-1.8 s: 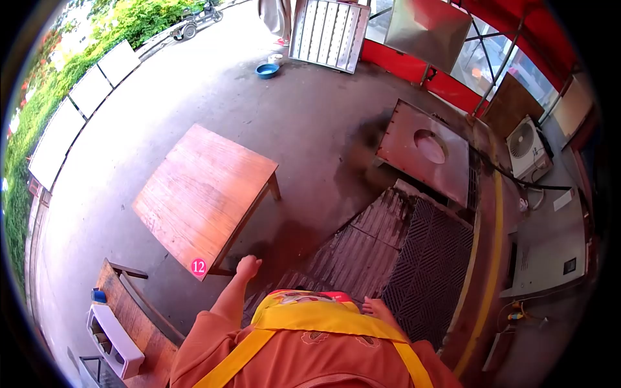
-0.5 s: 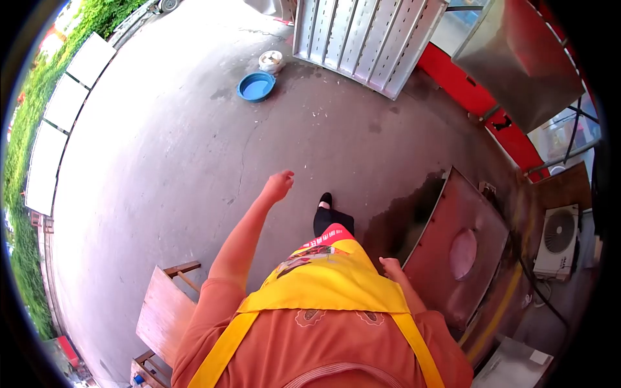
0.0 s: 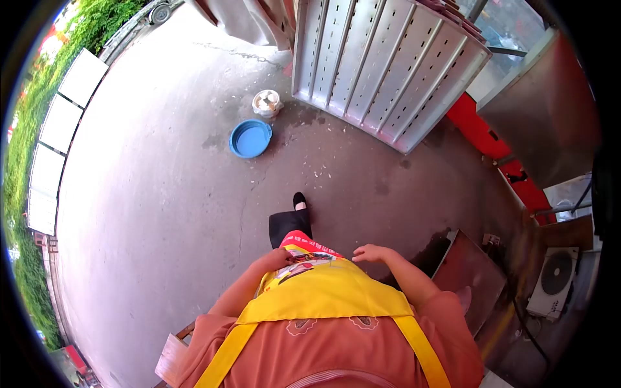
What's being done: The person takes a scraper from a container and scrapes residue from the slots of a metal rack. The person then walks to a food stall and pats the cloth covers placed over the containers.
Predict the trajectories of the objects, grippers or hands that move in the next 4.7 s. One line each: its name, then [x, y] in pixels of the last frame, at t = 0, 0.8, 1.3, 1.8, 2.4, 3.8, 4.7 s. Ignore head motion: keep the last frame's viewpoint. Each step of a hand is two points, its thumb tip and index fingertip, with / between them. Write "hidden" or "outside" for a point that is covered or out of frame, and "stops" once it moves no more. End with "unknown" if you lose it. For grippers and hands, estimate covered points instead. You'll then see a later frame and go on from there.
metal scraper with wooden handle: [270, 104] [270, 104] [270, 104] [270, 104] [276, 101] [322, 95] [324, 94]
left hand: [293, 264]/[292, 260] [294, 141]/[295, 141] [265, 121]/[265, 123] [272, 113]/[270, 110] [279, 104]/[278, 104] [282, 98]/[280, 91] [291, 106]/[291, 103]
right hand: [354, 260]/[355, 252] [364, 159]/[362, 158] [333, 139]/[330, 146] [321, 128]/[321, 130] [303, 109]/[304, 108] [317, 98]/[316, 99] [318, 97]/[321, 96]

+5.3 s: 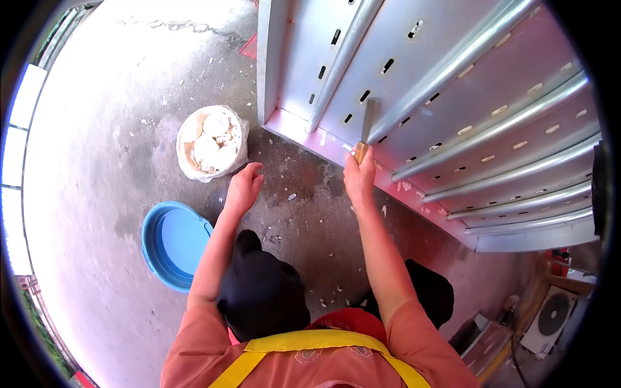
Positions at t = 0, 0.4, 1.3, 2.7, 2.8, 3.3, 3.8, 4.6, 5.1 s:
metal scraper with wooden handle: [365, 134] [374, 104] [378, 106] [345, 69] [330, 53] [324, 32] [314, 52] [336, 5] outside
left hand: [261, 177]/[260, 166] [265, 181]/[265, 170] [268, 185]/[268, 174] [395, 215]/[404, 190] [389, 211]/[398, 186] [368, 190]/[376, 166] [362, 193]/[369, 167] [376, 194]/[384, 170] [370, 171]/[378, 148]
right hand: [344, 154]/[350, 150] [366, 118]/[354, 128] [356, 121]/[358, 124] [338, 89]/[324, 101] [327, 65]/[311, 82] [332, 42]/[306, 61] [320, 64]/[294, 82] [334, 23]/[315, 40] [343, 5]/[329, 20]

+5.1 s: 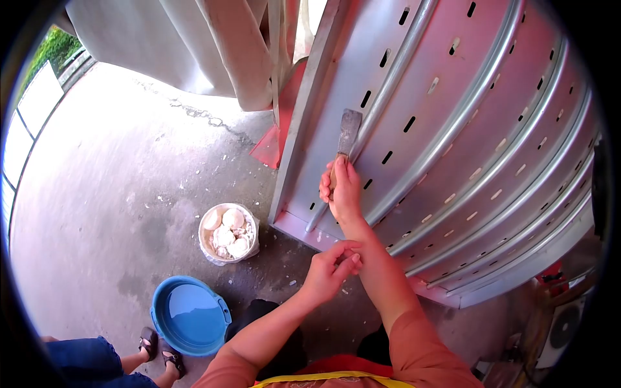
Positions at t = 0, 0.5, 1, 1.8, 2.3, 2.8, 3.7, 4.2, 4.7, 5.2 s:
metal scraper with wooden handle: [344, 146] [367, 89] [387, 62] outside [426, 85] [418, 138] [450, 89] [454, 81] [455, 86] [454, 108]
left hand: [356, 258]/[361, 245] [355, 259]/[360, 249] [361, 256]/[365, 246] [361, 257]/[365, 247] [360, 255]/[364, 246] [369, 263]/[373, 254] [375, 267]/[378, 258] stops
right hand: [342, 154]/[333, 162] [365, 94]/[349, 106] [387, 68]/[370, 81] outside/[395, 2] [424, 93]/[407, 97] [408, 147]/[404, 151] [442, 96]/[438, 99] [443, 84]/[438, 87] [455, 89]/[444, 92] [442, 116]/[431, 120]

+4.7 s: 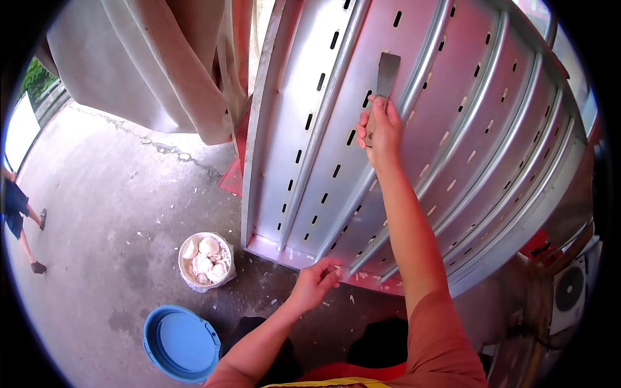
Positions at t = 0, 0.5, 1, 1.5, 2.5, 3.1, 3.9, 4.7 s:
metal scraper with wooden handle: [382, 93] [387, 113] [382, 106] [384, 103] [387, 101] [356, 228] [368, 221] [386, 189]
left hand: [339, 272]/[339, 265] [342, 272]/[342, 265] [346, 276]/[345, 268] [347, 274]/[347, 267] [348, 278]/[347, 270] [354, 284]/[352, 275] [359, 287]/[357, 277] [361, 288]/[359, 279]
right hand: [381, 96]/[373, 101] [376, 122]/[367, 128] [374, 117]/[368, 122] [378, 111]/[375, 116] [376, 115]/[377, 116] [355, 236]/[345, 242] [367, 227]/[357, 233] [382, 198]/[372, 203]

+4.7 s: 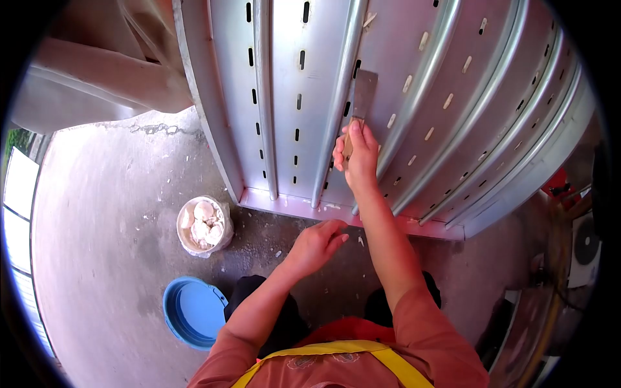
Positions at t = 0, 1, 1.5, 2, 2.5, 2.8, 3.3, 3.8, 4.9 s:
metal scraper with wooden handle: [359, 112] [373, 61] [380, 15] outside outside outside outside [338, 176] [334, 191]
left hand: [345, 237]/[342, 225] [345, 239]/[342, 227] [347, 241]/[344, 229] [345, 240]/[342, 227] [344, 239]/[341, 227] [345, 239]/[341, 227] [344, 243]/[342, 229] [346, 252]/[346, 238] [347, 251]/[346, 239]
right hand: [355, 123]/[345, 131] [369, 71]/[359, 81] [380, 15]/[367, 26] outside outside outside [390, 2]/[374, 17] [339, 184]/[330, 191] [334, 195]/[329, 205]

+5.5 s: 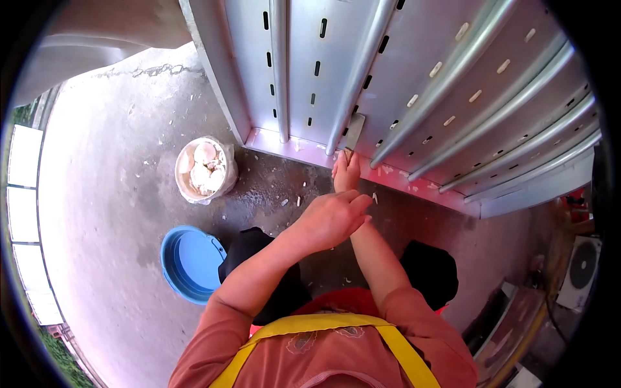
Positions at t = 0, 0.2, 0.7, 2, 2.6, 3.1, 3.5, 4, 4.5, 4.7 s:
metal scraper with wooden handle: [351, 141] [352, 139] [362, 157] [396, 123] [408, 108] [423, 94] [440, 75] [444, 67] [464, 43] [469, 44]
left hand: [366, 219]/[367, 204] [364, 223]/[364, 210] [367, 224]/[371, 207] [378, 220]/[380, 205] [372, 219]/[375, 204] stops
right hand: [343, 148]/[341, 154] [339, 151]/[341, 156] [369, 161]/[359, 172] [394, 124]/[385, 140] [406, 110]/[396, 123] [423, 97]/[408, 111] [438, 79]/[422, 96] [444, 64]/[428, 77] [468, 50]/[447, 53] [476, 45]/[454, 48]

